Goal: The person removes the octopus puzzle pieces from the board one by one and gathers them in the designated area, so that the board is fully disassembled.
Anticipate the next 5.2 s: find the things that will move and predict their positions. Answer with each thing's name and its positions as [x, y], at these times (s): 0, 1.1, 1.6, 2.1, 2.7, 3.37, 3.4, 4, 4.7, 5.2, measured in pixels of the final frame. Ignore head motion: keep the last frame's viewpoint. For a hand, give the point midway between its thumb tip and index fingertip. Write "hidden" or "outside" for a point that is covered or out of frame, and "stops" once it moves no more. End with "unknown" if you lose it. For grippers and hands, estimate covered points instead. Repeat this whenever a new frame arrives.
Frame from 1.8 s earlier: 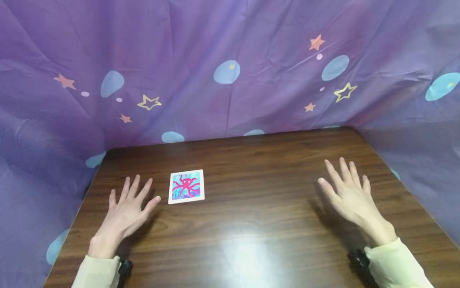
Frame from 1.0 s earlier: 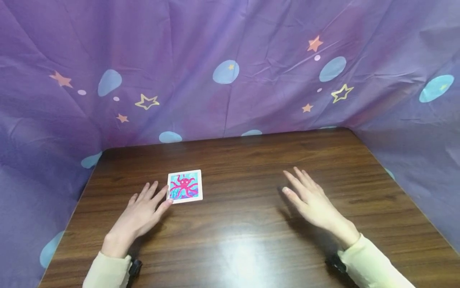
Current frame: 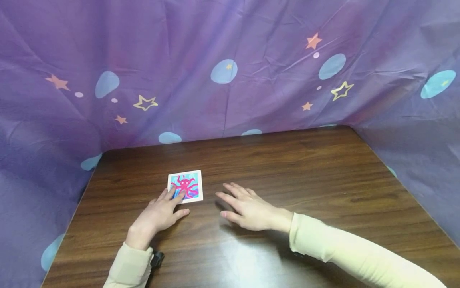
blue and pink corner puzzle piece: [175, 179] [175, 179] [175, 179] [174, 180] [175, 180] [175, 179] [175, 179] [175, 174] [197, 171] [219, 168]
right hand: [226, 201] [190, 179] [185, 179] [184, 180] [185, 180] [184, 177] [184, 176] [185, 171] [206, 168] [227, 164]

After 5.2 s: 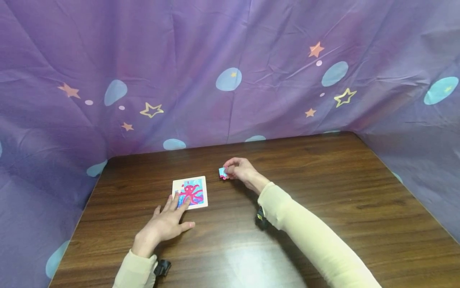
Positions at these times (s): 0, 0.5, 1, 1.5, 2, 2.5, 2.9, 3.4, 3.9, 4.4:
blue and pink corner puzzle piece: [224, 174] [239, 167] [247, 163] stops
right hand: [231, 169] [246, 163] [252, 158] [253, 158] [252, 156] [237, 159] [217, 163] [199, 170] [192, 177] [190, 186]

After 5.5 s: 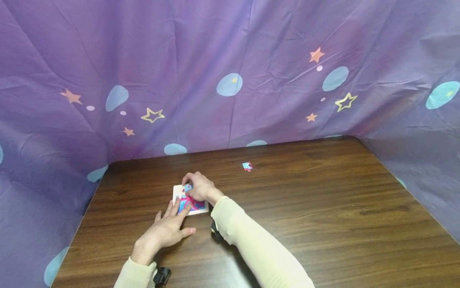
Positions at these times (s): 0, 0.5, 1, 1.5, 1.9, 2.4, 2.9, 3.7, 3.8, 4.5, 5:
blue and pink edge puzzle piece: [188, 188] [188, 187] [192, 177] [216, 167] [237, 164] [264, 163] [269, 164] stops
right hand: [193, 189] [196, 187] [203, 174] [226, 164] [246, 161] [272, 159] [275, 160] [278, 155] [279, 155] [261, 163] [240, 175]

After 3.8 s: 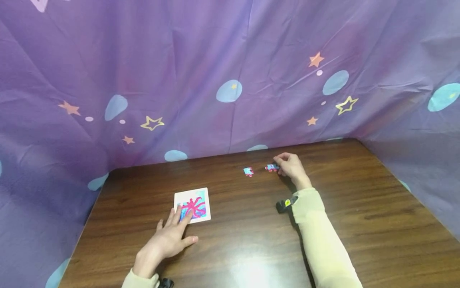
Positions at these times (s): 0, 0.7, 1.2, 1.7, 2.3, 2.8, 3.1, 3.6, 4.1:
blue and pink corner puzzle piece: [200, 194] [200, 194] [200, 194] [200, 194] [200, 194] [200, 194] [201, 194] [197, 193] [210, 188]
right hand: [280, 158] [262, 168] [241, 180] [222, 188] [210, 193] [207, 196] [207, 195] [205, 192] [217, 183]

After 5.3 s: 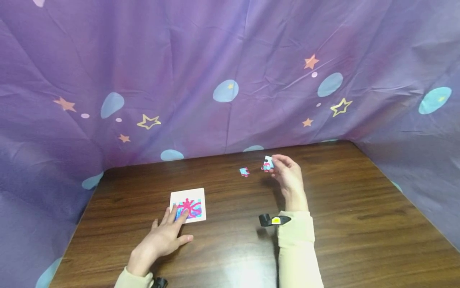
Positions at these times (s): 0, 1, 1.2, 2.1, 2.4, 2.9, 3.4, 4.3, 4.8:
blue and pink corner puzzle piece: [269, 163] [292, 162] stops
right hand: [278, 158] [299, 157] [298, 158] [299, 158] [301, 155] [299, 154] [267, 159] [198, 194] [187, 201]

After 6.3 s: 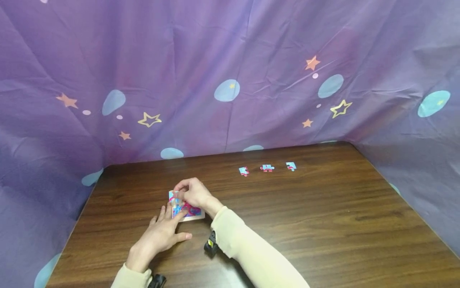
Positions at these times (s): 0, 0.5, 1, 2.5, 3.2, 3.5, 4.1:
tentacle-patterned edge puzzle piece: [174, 196] [188, 186] [225, 181] [248, 187] stops
right hand: [183, 193] [197, 184] [232, 175] [255, 180] [256, 176] [251, 172] [223, 182]

